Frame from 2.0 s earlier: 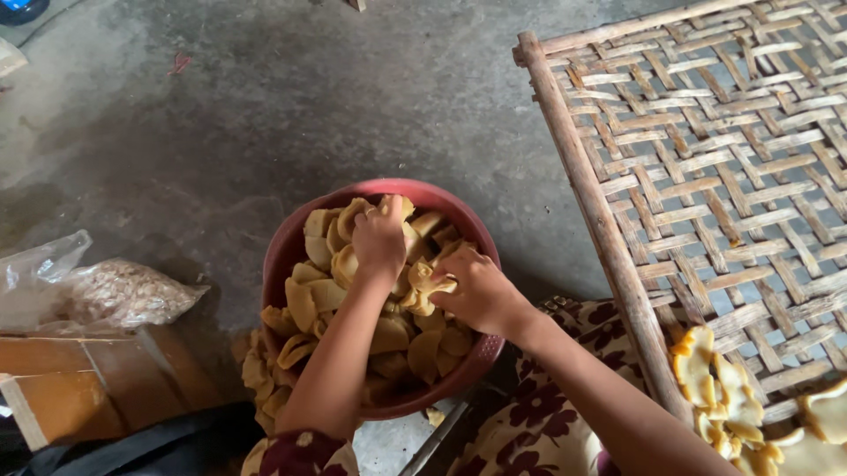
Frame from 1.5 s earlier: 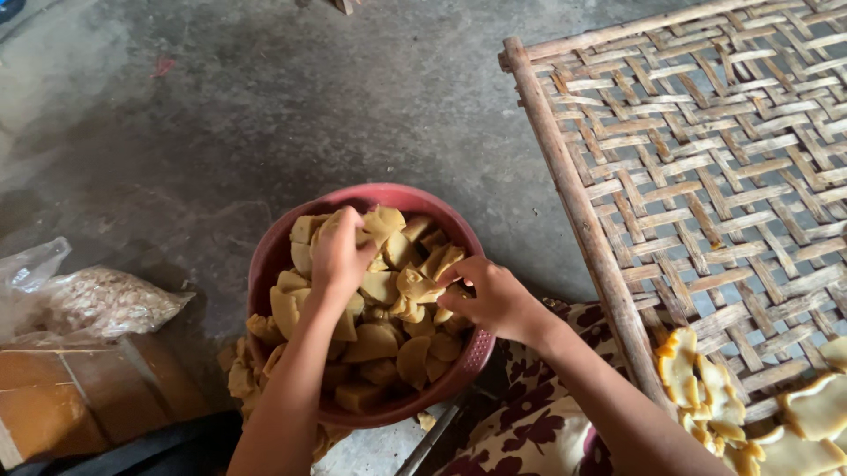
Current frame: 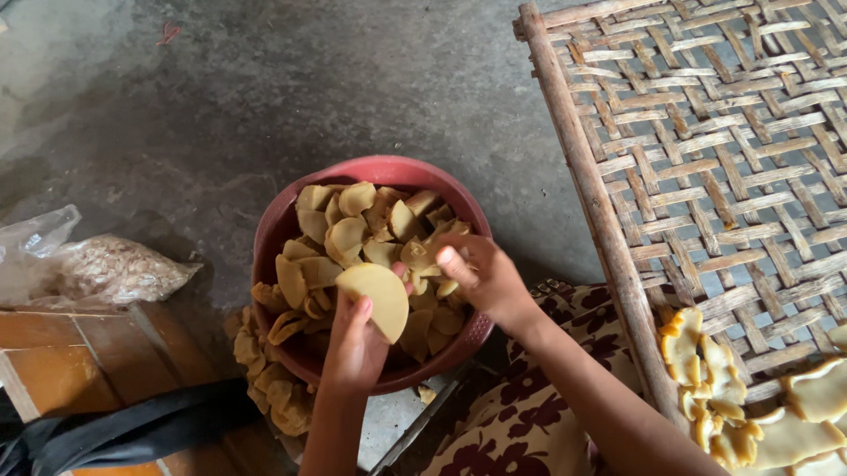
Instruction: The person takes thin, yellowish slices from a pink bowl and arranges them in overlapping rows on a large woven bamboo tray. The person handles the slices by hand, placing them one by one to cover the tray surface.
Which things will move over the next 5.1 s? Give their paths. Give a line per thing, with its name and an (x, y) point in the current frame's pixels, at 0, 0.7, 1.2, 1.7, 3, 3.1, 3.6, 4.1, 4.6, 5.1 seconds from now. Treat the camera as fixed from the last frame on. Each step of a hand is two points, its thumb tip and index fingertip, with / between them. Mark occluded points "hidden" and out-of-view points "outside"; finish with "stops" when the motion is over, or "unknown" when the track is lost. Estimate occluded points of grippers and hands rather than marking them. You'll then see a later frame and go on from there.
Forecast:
stack of yellowish slices: (375, 299) (522, 333) (603, 345) (615, 328) (641, 336) (643, 336) (689, 377) (688, 349) (680, 335) (722, 350)
thin yellowish slice: hidden hidden (750, 369) (745, 324) outside stops
thin yellowish slice: hidden hidden hidden hidden (742, 374) (717, 375) (687, 387) stops
thin yellowish slice: hidden hidden hidden hidden hidden hidden hidden (673, 368) (700, 313) (689, 312)
left hand: (369, 299)/(373, 269) (542, 338)/(500, 308) (618, 341)/(588, 319) (619, 322)/(591, 308) (641, 331)/(622, 321) (643, 327)/(621, 320) (716, 391)/(673, 336) (701, 347)/(665, 330) (697, 331)/(654, 316) (745, 363)/(693, 335)
right hand: (441, 256)/(443, 237) (560, 350)/(558, 333) (664, 357)/(667, 339) (703, 323)/(709, 300) (776, 377)/(774, 359) (755, 380)/(760, 356) (697, 398)/(723, 384) (738, 371)/(731, 343) (738, 322)/(771, 305) (747, 367)/(750, 349)

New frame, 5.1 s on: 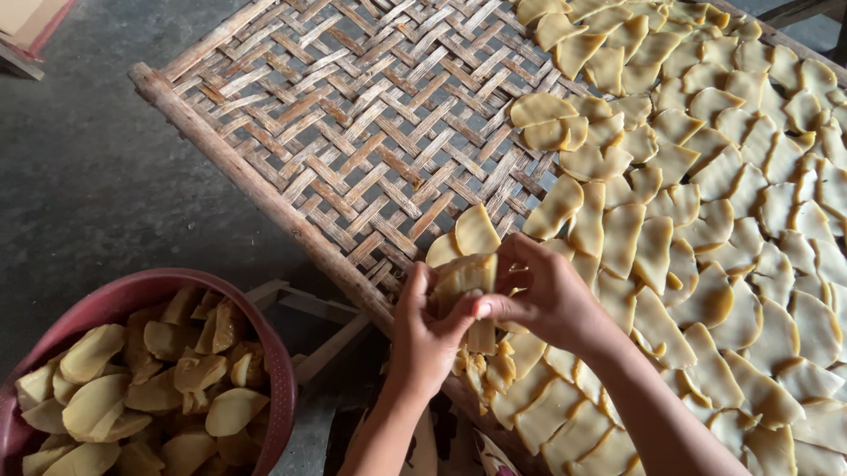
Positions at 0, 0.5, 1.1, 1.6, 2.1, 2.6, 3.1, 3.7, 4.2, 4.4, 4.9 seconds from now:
stack of yellowish slices: (467, 294) (423, 276) (478, 293) (474, 268) (437, 244) (470, 230) (440, 235) (392, 227) (470, 230) (493, 233) (464, 219)
thin yellowish slice: hidden (544, 244) (514, 260) stops
thin yellowish slice: hidden hidden hidden (506, 265) (487, 196) (486, 213) stops
thin yellowish slice: hidden hidden hidden hidden hidden hidden (472, 220) (543, 173) (518, 201) (497, 194) (497, 194)
left hand: (481, 299)/(448, 290) (408, 273)/(408, 267) (487, 292)/(470, 282) (474, 259)/(467, 251) (427, 236)/(417, 237) (478, 231)/(461, 224) (436, 219)/(426, 214) (373, 223)/(387, 210) (469, 220)/(455, 220) (493, 236)/(476, 221) (447, 207)/(450, 210)
right hand: (485, 301)/(491, 275) (550, 239)/(550, 216) (490, 297)/(505, 273) (522, 254)/(516, 246) (492, 193)/(499, 169) (481, 234)/(496, 221) (486, 208)/(476, 198) (562, 162)/(549, 154) (514, 193)/(523, 170) (492, 235)/(513, 215) (573, 171)/(563, 163)

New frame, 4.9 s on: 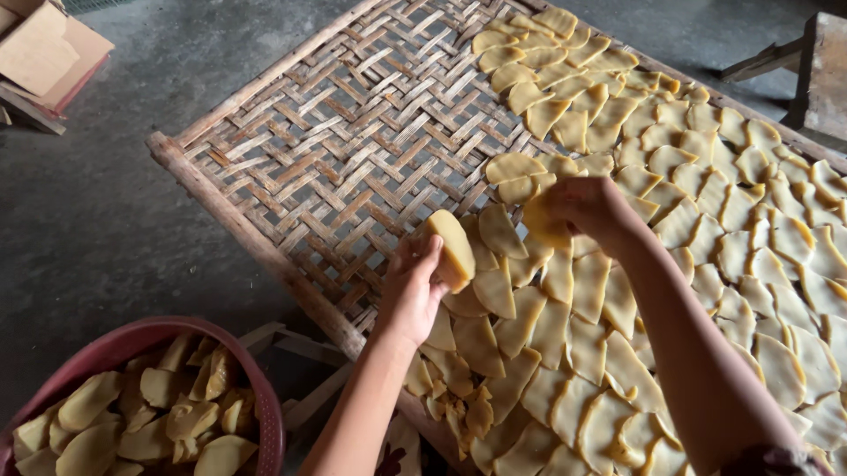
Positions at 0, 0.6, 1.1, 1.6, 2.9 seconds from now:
stack of yellowish slices: (449, 250) (465, 261) (408, 292) (372, 315) (371, 334)
thin yellowish slice: (547, 218) (508, 216) stops
left hand: (433, 239)/(436, 241) (457, 247)/(445, 249) (412, 281)/(392, 278) (365, 303)/(356, 301) (363, 324)/(366, 323)
right hand: (548, 208)/(539, 201) (467, 248)/(482, 241) (420, 286)/(424, 286) (391, 293)/(388, 297) (388, 321)/(392, 306)

